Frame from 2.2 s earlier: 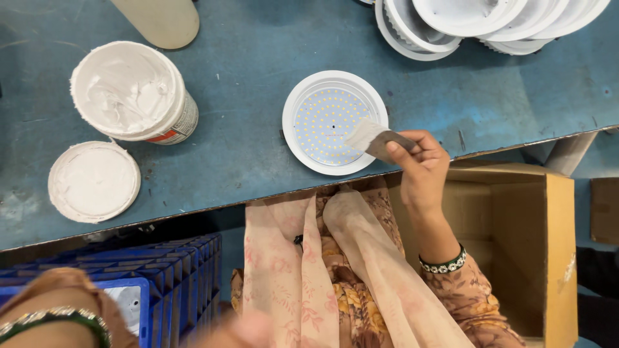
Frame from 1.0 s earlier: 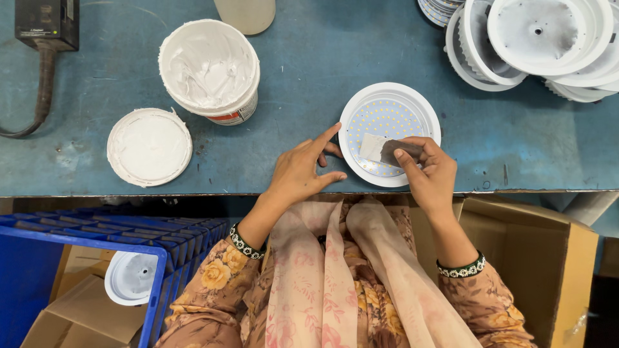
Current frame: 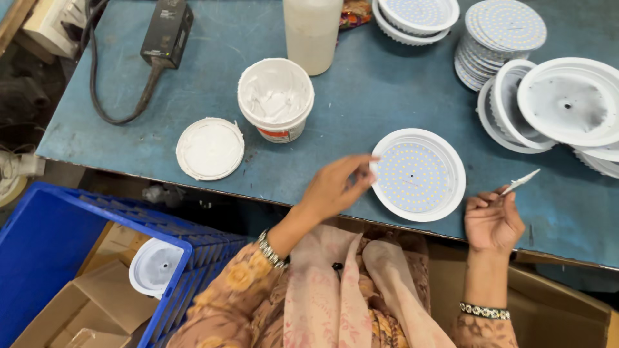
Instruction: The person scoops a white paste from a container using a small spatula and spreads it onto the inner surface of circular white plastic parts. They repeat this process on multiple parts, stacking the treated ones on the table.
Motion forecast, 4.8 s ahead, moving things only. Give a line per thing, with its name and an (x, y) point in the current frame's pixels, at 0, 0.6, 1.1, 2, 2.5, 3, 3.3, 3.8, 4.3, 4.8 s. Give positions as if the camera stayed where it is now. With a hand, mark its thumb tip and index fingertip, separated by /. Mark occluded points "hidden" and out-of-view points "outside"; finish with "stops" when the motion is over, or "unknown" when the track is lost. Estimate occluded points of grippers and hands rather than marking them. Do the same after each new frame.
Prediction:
small flat spatula: (518, 183) (497, 179) (499, 177) (499, 180) (497, 179) (504, 179) (522, 179) (513, 176) (519, 186) (508, 188)
white round housing with LED board: (417, 175) (417, 175) (417, 175) (417, 175) (417, 175) (421, 174) (448, 76) outside outside outside
small patterned cloth rag: (355, 14) (355, 14) (411, 110) (404, 156) (398, 152) (349, 113) stops
empty white round housing: (573, 102) (573, 102) (573, 102) (573, 102) (573, 102) (573, 102) (573, 102) (573, 102) (584, 93) (453, 138)
left hand: (370, 177)/(372, 158) (360, 8)/outside (406, 134)/(406, 127) (372, 213)/(383, 196) (393, 168)/(386, 145) (405, 221)/(421, 207) (416, 116)/(431, 111) (422, 8)/(424, 6) (552, 132)/(572, 120) (420, 176)/(432, 172)
right hand: (512, 194)/(510, 189) (501, 189)/(500, 175) (502, 186)/(502, 175) (505, 190)/(504, 178) (505, 189)/(504, 178) (507, 190)/(507, 180) (518, 190)/(515, 184) (514, 187)/(513, 178) (524, 194)/(520, 190) (520, 194)/(520, 189)

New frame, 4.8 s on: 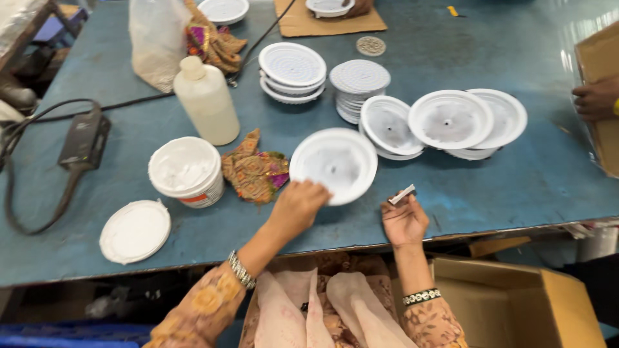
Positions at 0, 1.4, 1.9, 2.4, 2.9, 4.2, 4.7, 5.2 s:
small flat spatula: (401, 195) (310, 200) (320, 200) (291, 182) (324, 179) (222, 174) (231, 193) (268, 150)
empty white round housing: (334, 166) (319, 216) (323, 218) (317, 217) stops
white paste tub: (187, 171) (187, 171) (187, 171) (187, 171) (187, 167) (209, 179) (211, 179) (189, 172)
left hand: (321, 202)/(328, 197) (295, 193)/(298, 184) (298, 191)/(299, 185) (211, 226)/(179, 210) (223, 191)/(155, 177) (233, 200)/(178, 173) (232, 198)/(179, 173) (222, 195)/(168, 179)
right hand: (412, 198)/(410, 194) (321, 219)/(305, 207) (349, 221)/(334, 202) (306, 176)/(298, 175) (338, 175)/(330, 174) (236, 177)/(217, 171) (239, 190)/(233, 187) (284, 148)/(280, 147)

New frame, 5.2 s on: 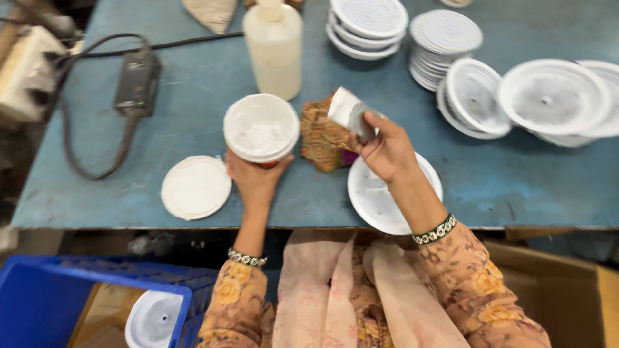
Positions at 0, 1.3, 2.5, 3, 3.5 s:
small flat spatula: (351, 114) (385, 168) (400, 198) (398, 201) (402, 183)
left hand: (291, 158)/(236, 135) (366, 167)/(367, 156) stops
right hand: (372, 114)/(365, 112) (406, 182)/(388, 169) (424, 212)/(406, 193) (416, 218)/(401, 202) (422, 196)/(408, 181)

